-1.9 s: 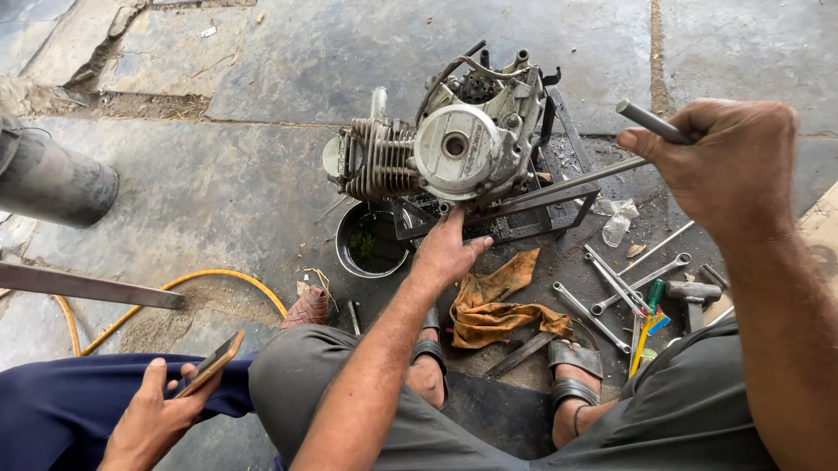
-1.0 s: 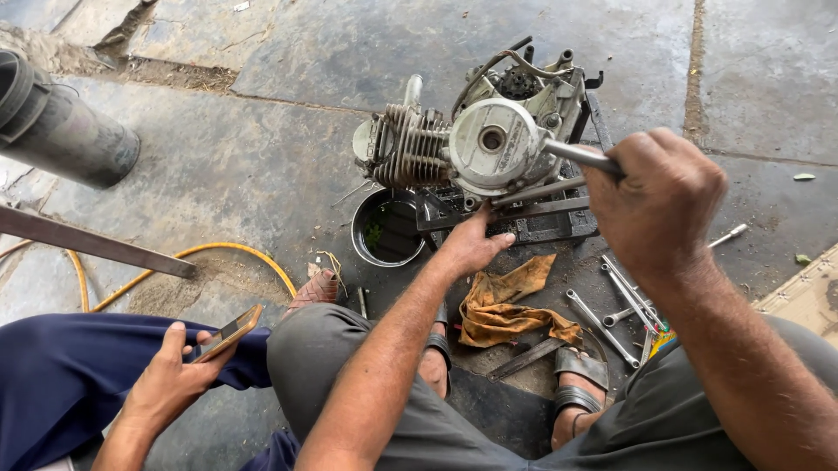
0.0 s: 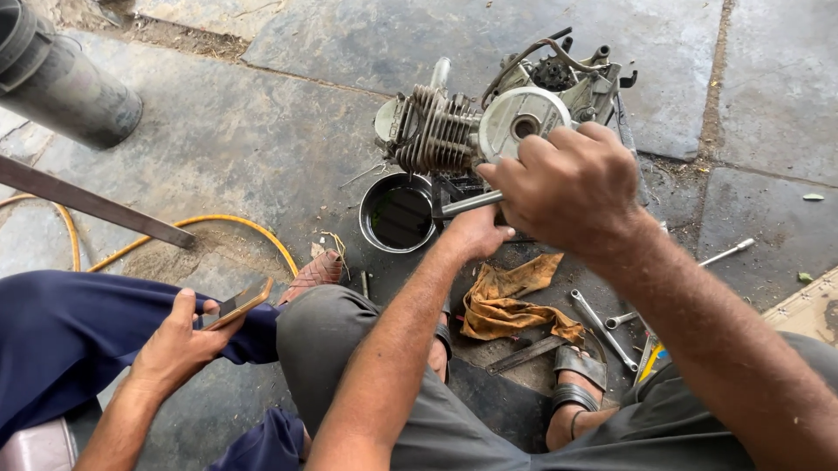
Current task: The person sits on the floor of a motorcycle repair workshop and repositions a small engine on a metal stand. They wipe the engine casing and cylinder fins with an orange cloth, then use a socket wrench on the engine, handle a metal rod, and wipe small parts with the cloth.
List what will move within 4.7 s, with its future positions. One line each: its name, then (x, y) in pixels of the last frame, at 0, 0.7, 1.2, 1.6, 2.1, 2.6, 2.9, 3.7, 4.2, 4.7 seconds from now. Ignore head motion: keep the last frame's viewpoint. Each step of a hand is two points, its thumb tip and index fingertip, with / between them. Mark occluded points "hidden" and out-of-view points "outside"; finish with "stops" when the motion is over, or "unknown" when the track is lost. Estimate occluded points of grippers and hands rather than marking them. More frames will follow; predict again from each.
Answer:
T-handle socket wrench: (530, 196) (516, 190) (510, 184) outside (701, 55) (650, 79) (630, 75) (649, 65) (688, 47) (659, 37)
left hand: (518, 233)/(507, 198) (499, 211)/(481, 201) (533, 194)/(516, 194) (535, 170)/(515, 136) (538, 175)/(520, 146) (544, 167)/(523, 142) (642, 79)/(613, 22) (634, 23)/outside (699, 4)/outside (634, 22)/outside
right hand: (480, 168)/(534, 186) (493, 149)/(536, 169) (496, 148)/(531, 161) outside/(826, 34) outside/(733, 25) (619, 38)/(666, 59) (638, 63)/(661, 66) (655, 54)/(682, 31) (702, 15)/(718, 21) (639, 25)/(682, 17)

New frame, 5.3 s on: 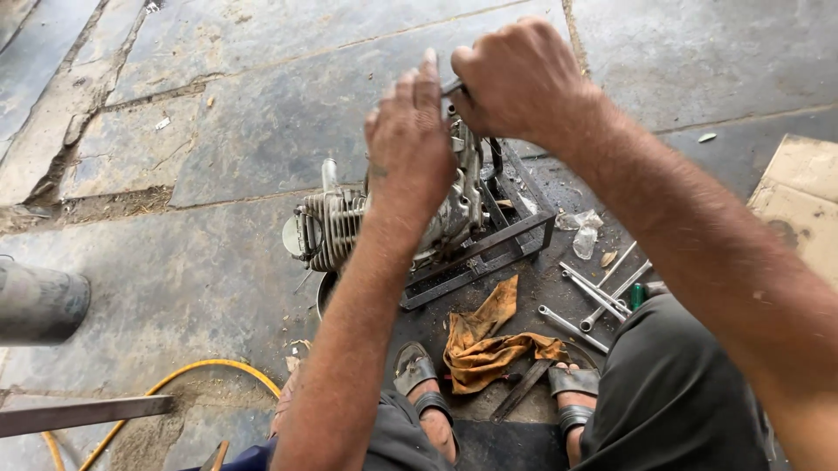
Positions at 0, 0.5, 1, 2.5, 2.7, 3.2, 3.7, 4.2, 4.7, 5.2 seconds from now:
T-handle socket wrench: (456, 107) (466, 111) (478, 116) (496, 119) (489, 103) (490, 113) (483, 117) (484, 115) (472, 119) (466, 138)
left hand: (433, 117)/(424, 52) (456, 108)/(440, 83) (532, 147)/(425, 86) (505, 123)/(500, 128) (502, 104)/(496, 116) (498, 113)/(490, 110) (481, 104)/(478, 109) (484, 114)/(482, 128) (480, 123)/(481, 134) (477, 138)/(475, 146)
right hand: (466, 96)/(493, 81) (446, 69)/(492, 85) (441, 86)/(471, 89) (494, 65)/(480, 103) (499, 80)/(485, 94) (482, 99)/(482, 96) (471, 112)/(472, 98) (463, 122)/(468, 92) (460, 125)/(470, 116) (470, 128)/(468, 126)

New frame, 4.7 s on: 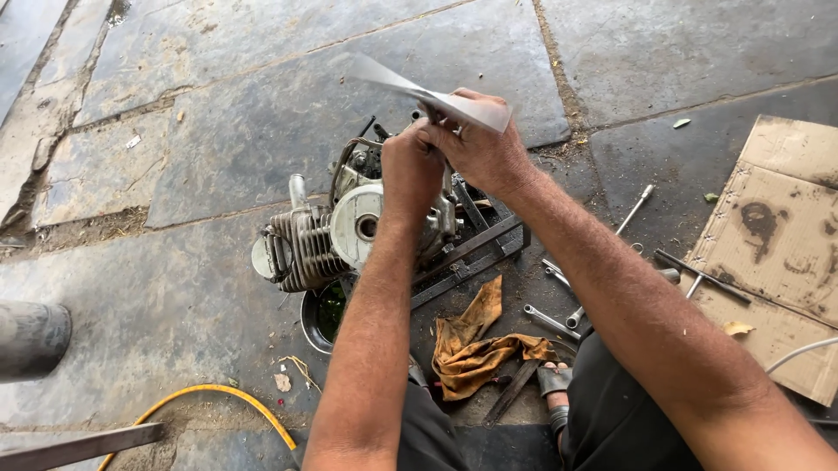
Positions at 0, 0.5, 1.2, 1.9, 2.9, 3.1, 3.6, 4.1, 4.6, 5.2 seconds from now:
T-handle socket wrench: (433, 126) (429, 145) (444, 152) (438, 178) (425, 184) (429, 178) (465, 162) (456, 157) (423, 184) (440, 158)
left hand: (444, 127)/(447, 138) (442, 144)/(442, 151) (454, 178)/(446, 180) (454, 183)/(445, 187) (469, 156)/(436, 110) (464, 144)/(426, 105) (362, 128)/(362, 104) (449, 166)/(445, 150) (433, 183)/(444, 198) (461, 166)/(451, 162)
right hand: (419, 133)/(429, 123) (430, 135)/(428, 134) (438, 164)/(444, 165) (504, 124)/(491, 99) (391, 153)/(427, 171) (388, 140)/(434, 160) (425, 135)/(453, 123) (446, 118)/(442, 145) (417, 171)/(385, 140) (455, 131)/(428, 140)

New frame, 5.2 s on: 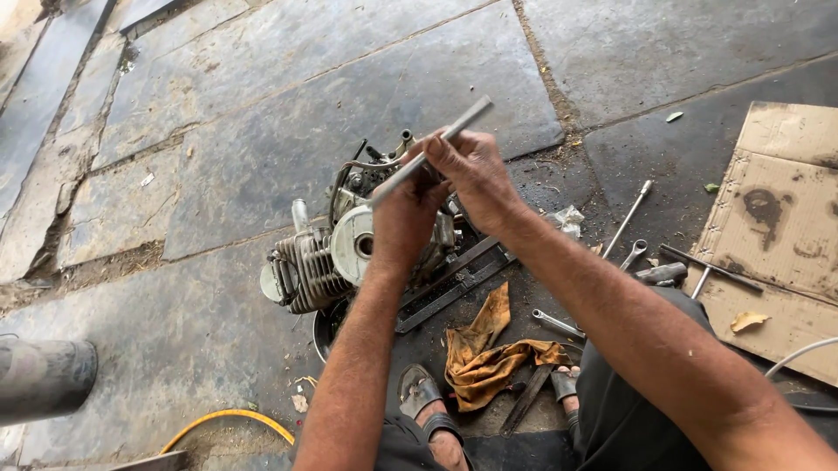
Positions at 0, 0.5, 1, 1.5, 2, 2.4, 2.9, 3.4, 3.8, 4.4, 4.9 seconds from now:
T-handle socket wrench: (427, 173) (416, 183) (424, 177) (432, 173) (426, 183) (419, 189) (429, 175) (443, 180) (422, 190) (412, 193) (413, 174)
left hand: (449, 179)/(439, 175) (442, 183)/(439, 177) (446, 200)/(443, 189) (444, 181)/(436, 177) (436, 199)/(433, 201) (438, 182)/(433, 183) (441, 182)/(439, 184) (451, 192)/(452, 201) (445, 184)/(439, 167) (436, 180)/(428, 183) (429, 188)/(432, 181)
right hand: (436, 147)/(413, 157) (434, 177)/(429, 162) (420, 175)/(423, 171) (416, 183)/(419, 166) (414, 192)/(397, 163) (412, 199)/(411, 184) (415, 181)/(420, 165) (413, 186)/(420, 165) (414, 196)/(413, 178) (413, 192)/(410, 180) (411, 189)/(410, 171)

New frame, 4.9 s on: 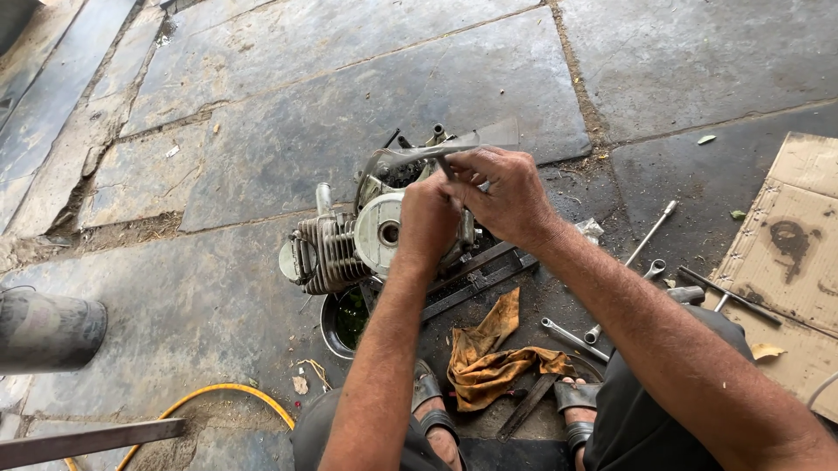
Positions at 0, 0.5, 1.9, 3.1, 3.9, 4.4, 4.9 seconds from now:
T-handle socket wrench: (446, 171) (452, 176) (450, 189) (318, 136) (286, 150) (470, 266) (528, 423)
small dark bolt: hidden hidden hidden (474, 205) (478, 195) (538, 143) (567, 131)
left hand: (458, 187)/(462, 180) (468, 202)/(468, 174) (463, 185)/(458, 188) (368, 146)/(375, 143) (342, 155)/(352, 153) (481, 278)/(477, 292) (532, 430)/(519, 427)
right hand: (445, 185)/(446, 167) (447, 181)/(448, 165) (448, 191)/(447, 184) (474, 204)/(472, 205) (479, 179)/(483, 176) (556, 134)/(549, 132) (587, 125)/(580, 121)

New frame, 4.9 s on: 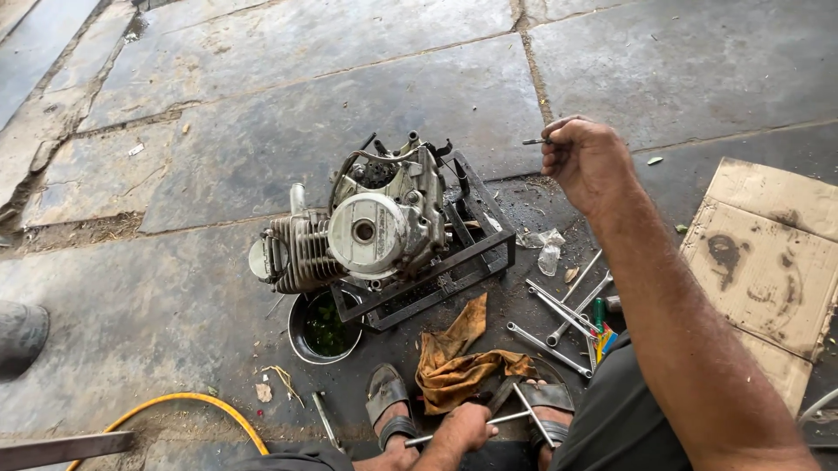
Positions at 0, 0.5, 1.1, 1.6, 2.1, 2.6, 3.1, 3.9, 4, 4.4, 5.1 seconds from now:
T-handle socket wrench: (495, 421) (482, 438) stops
orange cloth: (457, 364) (458, 360) (463, 351) (467, 332) (402, 299) (395, 292) (402, 316) (400, 303) (386, 294) stops
small dark bolt: (538, 141) (531, 135) (546, 136) (509, 166) (422, 255) (427, 266) (433, 281) (442, 252) (446, 249) (436, 265) (429, 280)
left hand: (499, 430)/(487, 427) (474, 396)/(456, 407) (447, 369)/(440, 373) (442, 321)/(441, 327) (373, 276)/(407, 255) (387, 284)/(415, 265) (422, 283)/(426, 290) (381, 288)/(402, 269) (377, 287)/(395, 261) (417, 282)/(410, 262) (413, 292)/(383, 266)
right hand: (556, 137)/(550, 133) (554, 140)/(549, 131) (550, 145)/(551, 134) (516, 163)/(513, 151) (446, 252)/(441, 246) (430, 269)/(430, 264) (440, 288)/(444, 290) (449, 265)/(443, 256) (452, 262)/(449, 252) (447, 270)/(447, 268) (438, 293)/(441, 297)

